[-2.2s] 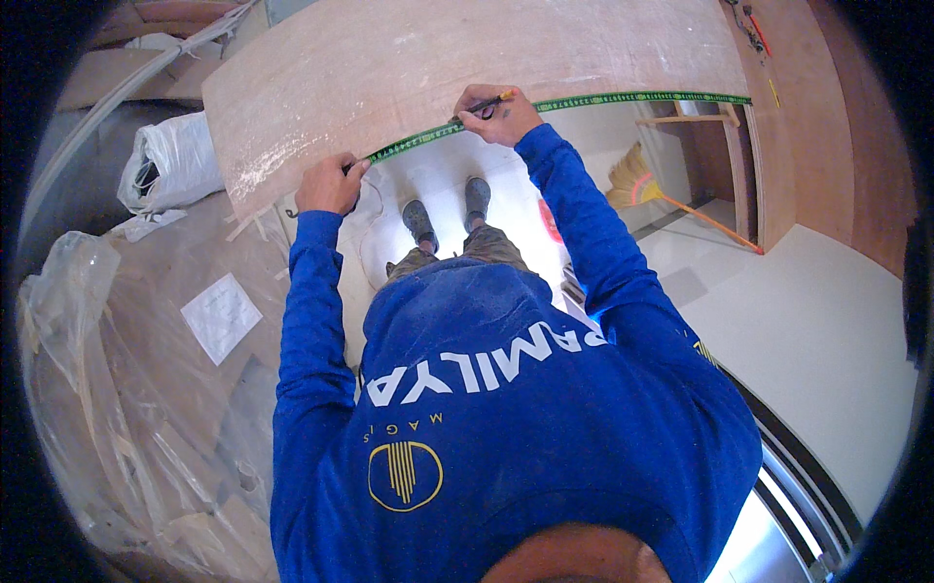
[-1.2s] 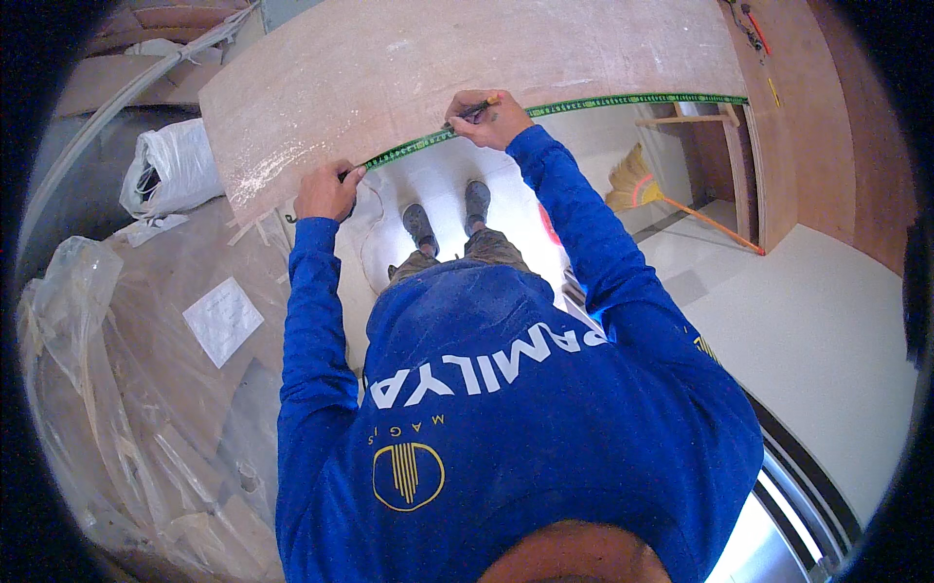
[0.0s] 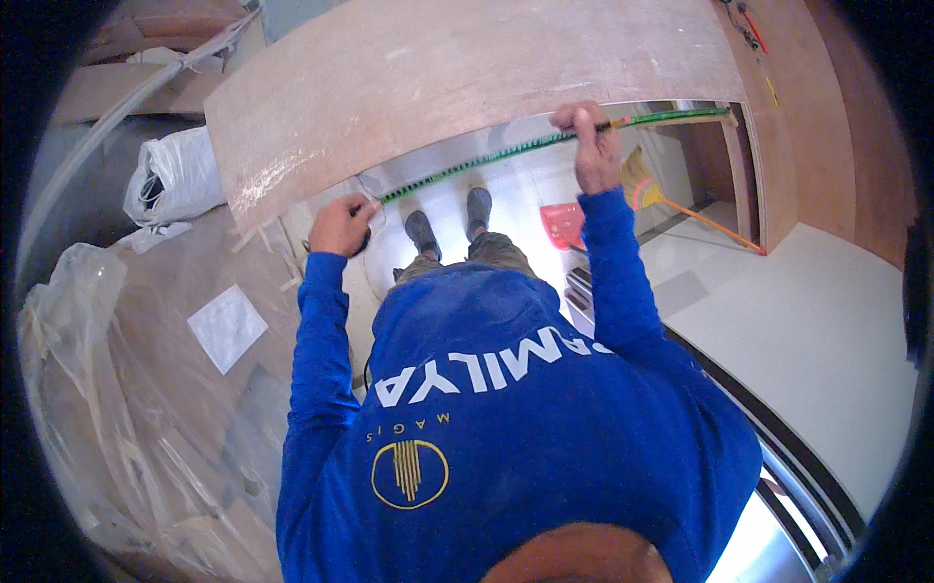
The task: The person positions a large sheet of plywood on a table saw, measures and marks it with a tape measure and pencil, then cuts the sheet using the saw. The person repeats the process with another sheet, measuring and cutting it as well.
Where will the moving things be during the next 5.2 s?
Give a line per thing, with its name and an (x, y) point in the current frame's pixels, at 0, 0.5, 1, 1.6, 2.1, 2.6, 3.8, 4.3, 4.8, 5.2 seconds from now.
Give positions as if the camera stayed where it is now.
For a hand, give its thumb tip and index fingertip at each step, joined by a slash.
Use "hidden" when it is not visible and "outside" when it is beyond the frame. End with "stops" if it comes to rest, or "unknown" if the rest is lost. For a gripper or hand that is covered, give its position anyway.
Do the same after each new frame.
large plywood sheet: (467, 66) (467, 66) (467, 66) (467, 66) (467, 66) (467, 66) (487, 81) (496, 127) (324, 137) (403, 74)
black tape measure with green blade: (359, 213) (502, 218) (650, 158) (800, 123) (763, 124) (775, 113) stops
black and yellow pencil: (601, 127) (702, 191) (716, 207) (770, 210) (752, 135) (760, 139) hidden hidden hidden hidden
left hand: (376, 207)/(366, 210) (498, 237)/(495, 228) (616, 177)/(610, 136) (752, 140)/(762, 91) (756, 126)/(766, 98) (752, 125)/(739, 109) (618, 128)/(608, 109) (597, 190)/(590, 177) (465, 302)/(479, 295) (279, 241)/(291, 272)
right hand: (578, 111)/(562, 118) (691, 189)/(691, 186) (711, 204)/(710, 208) (782, 212)/(770, 204) (748, 127)/(743, 130) (752, 131)/(758, 140) outside (690, 58)/(690, 57) (632, 70)/(603, 96) (612, 36)/(577, 29)

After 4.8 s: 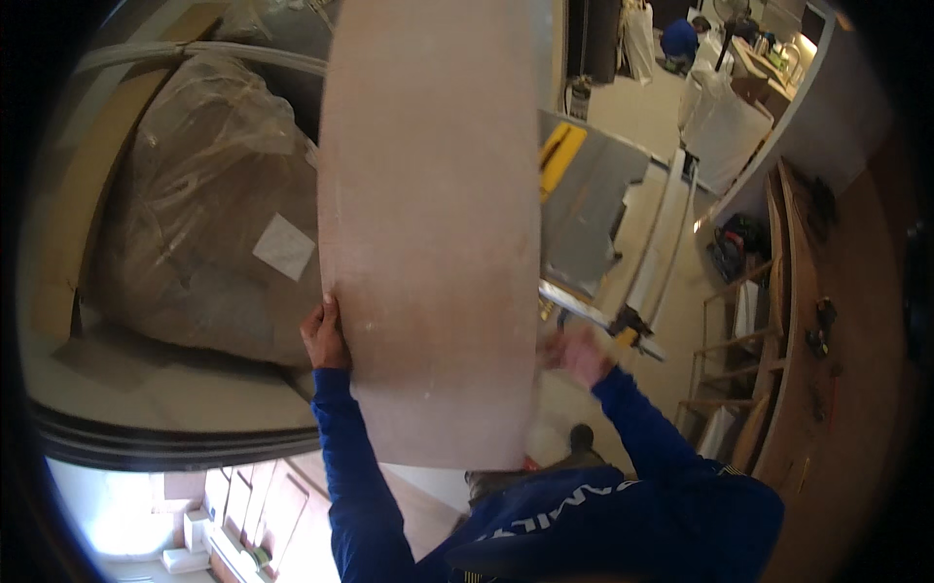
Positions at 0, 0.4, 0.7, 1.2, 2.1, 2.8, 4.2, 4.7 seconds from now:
large plywood sheet: (430, 219) (486, 220) (514, 243) (475, 245) (451, 245) (475, 269) (409, 301) (388, 331)
silver table saw rip fence: (657, 240) (657, 240) (657, 240) (657, 240) (657, 240) (657, 240) (657, 240) (691, 252)
left hand: (329, 297)/(342, 314) (329, 195)/(321, 216) (385, 147)/(372, 158) (408, 126)/(400, 134) (407, 151)/(396, 161) (407, 167)/(386, 168) (376, 153)/(365, 157) (360, 155)/(354, 156)
right hand: (592, 315)/(554, 322) (571, 259)/(561, 247) (543, 311)/(540, 297) (440, 311)/(445, 311) (465, 308)/(461, 302) (475, 317)/(463, 322) (610, 398)/(602, 403) (611, 405)/(603, 409)

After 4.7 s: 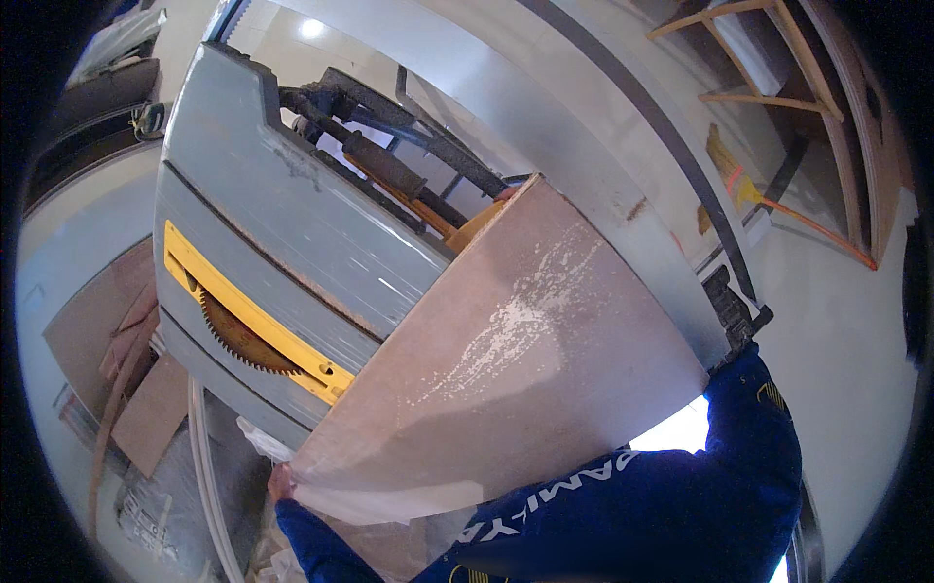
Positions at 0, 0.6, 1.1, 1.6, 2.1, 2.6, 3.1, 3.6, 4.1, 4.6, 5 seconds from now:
large plywood sheet: (460, 401) (467, 371) (450, 338) (442, 358) (443, 378) (436, 382) (476, 314) (458, 315) (457, 328) (436, 400) (433, 413)
silver table saw rip fence: (540, 124) (622, 105) (552, 88) (631, 56) (610, 64) (608, 30) (607, 40) outside (654, 42) (689, 105) (689, 105)
left hand: (284, 464)/(283, 460) (296, 455)/(294, 454) (293, 434)/(297, 440) (295, 436)/(299, 440) (295, 431)/(299, 434) (299, 431)/(292, 429) (315, 474)/(315, 477) (321, 472)/(325, 470) (323, 474)/(325, 476) (316, 476)/(315, 480) (306, 444)/(284, 438)
right hand: (649, 222)/(647, 232) (726, 244)/(716, 246) (674, 241)/(730, 183) (703, 169)/(740, 112) (708, 170)/(738, 117) (706, 163)/(738, 108) (708, 183)/(741, 134) (718, 170)/(752, 127) (728, 140)/(759, 95) (716, 302)/(721, 307) (683, 339)/(659, 311)

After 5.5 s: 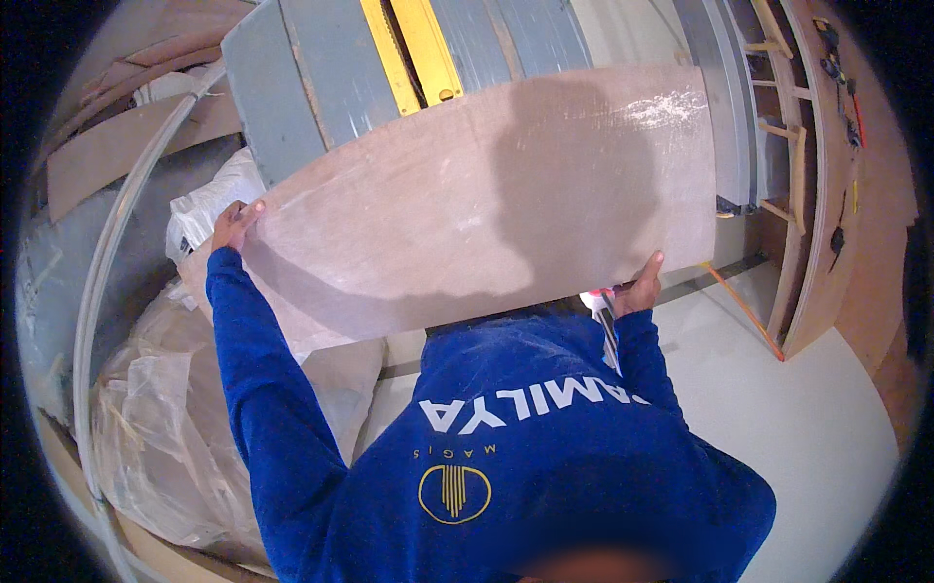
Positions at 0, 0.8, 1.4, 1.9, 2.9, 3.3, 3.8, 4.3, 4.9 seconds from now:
large plywood sheet: (460, 211) (451, 213) (444, 222) (448, 211) (450, 212) (454, 205) (452, 200) (468, 184) (479, 188)
silver table saw rip fence: (725, 102) (725, 102) (725, 102) (725, 102) (725, 102) (725, 102) (725, 102) (724, 75) (708, 54)
left hand: (258, 205)/(247, 218) (274, 202)/(261, 202) (281, 199)/(272, 196) (286, 195)/(283, 196) (291, 192)/(282, 202) (287, 185)/(283, 197) (286, 186)/(280, 194) (279, 189)/(269, 199) (276, 199)/(267, 210)
right hand: (665, 254)/(636, 245) (666, 250)/(647, 236) (677, 242)/(659, 230) (678, 219)/(667, 223) (682, 210)/(659, 216) (681, 207)/(654, 212) (678, 206)/(653, 207) (766, 202)/(757, 189) (749, 111)/(737, 113)

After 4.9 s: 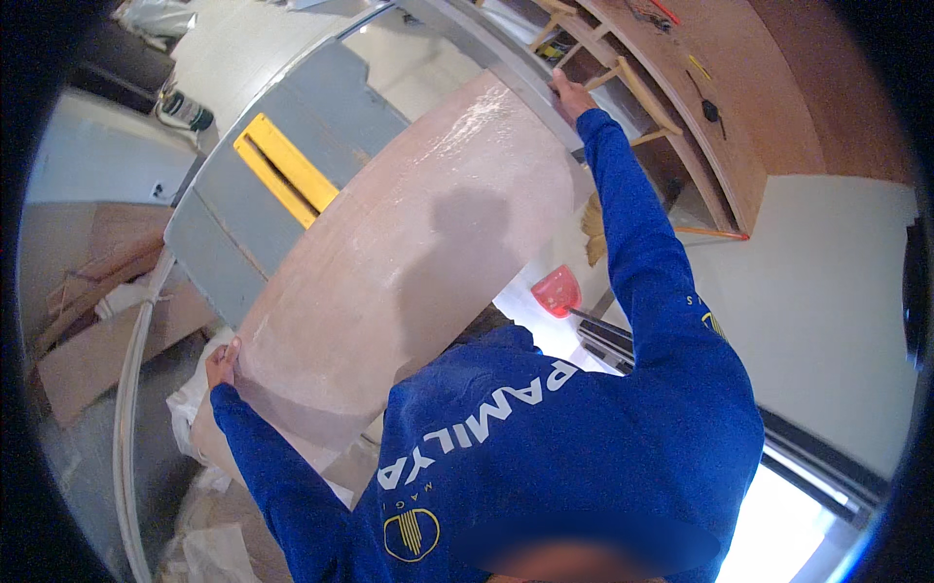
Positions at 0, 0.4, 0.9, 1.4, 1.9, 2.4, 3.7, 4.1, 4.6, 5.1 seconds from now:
large plywood sheet: (394, 270) (377, 289) (371, 291) (367, 298) (366, 304) (375, 297) (375, 289) (370, 293) (360, 299) (353, 307)
silver table saw rip fence: (504, 55) (514, 55) (506, 46) (499, 32) (496, 33) (500, 37) (505, 49) (504, 56) (528, 74) (528, 74)
left hand: (233, 341)/(230, 355) (237, 338)/(238, 350) (241, 336)/(239, 346) (243, 333)/(236, 340) (243, 334)/(236, 341) (244, 337)/(237, 342) (236, 334)/(235, 351) (234, 336)/(230, 342) (254, 338)/(229, 342) (279, 447)/(277, 473)
right hand: (553, 72)/(554, 84) (548, 76)/(552, 82) (541, 80)/(556, 85) (546, 77)/(564, 76) (545, 82)/(569, 87) (544, 84)/(567, 86) (539, 84)/(551, 59) (530, 95)/(539, 66) (500, 133)/(488, 107) (491, 129)/(483, 100)

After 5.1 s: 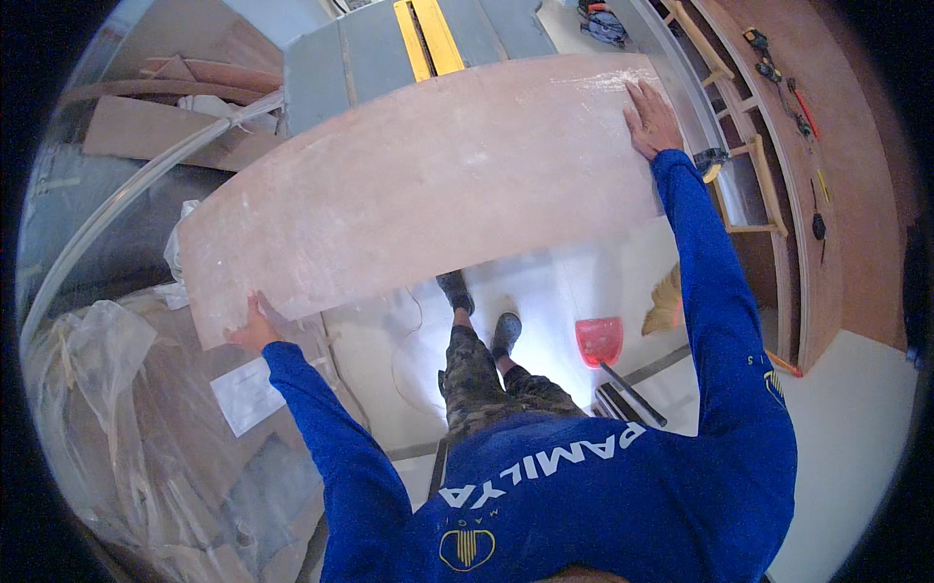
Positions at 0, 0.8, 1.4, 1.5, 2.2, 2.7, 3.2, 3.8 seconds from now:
large plywood sheet: (416, 182) (422, 177) (424, 172) (423, 175) (424, 174) (448, 176) (463, 168) (490, 168)
left hand: (249, 290)/(230, 317) (265, 291)/(277, 289) (263, 289)/(273, 286) (263, 289)/(273, 286) (259, 294)/(271, 291) (269, 298)/(284, 295) (274, 178)/(252, 172) (316, 134)/(299, 130)

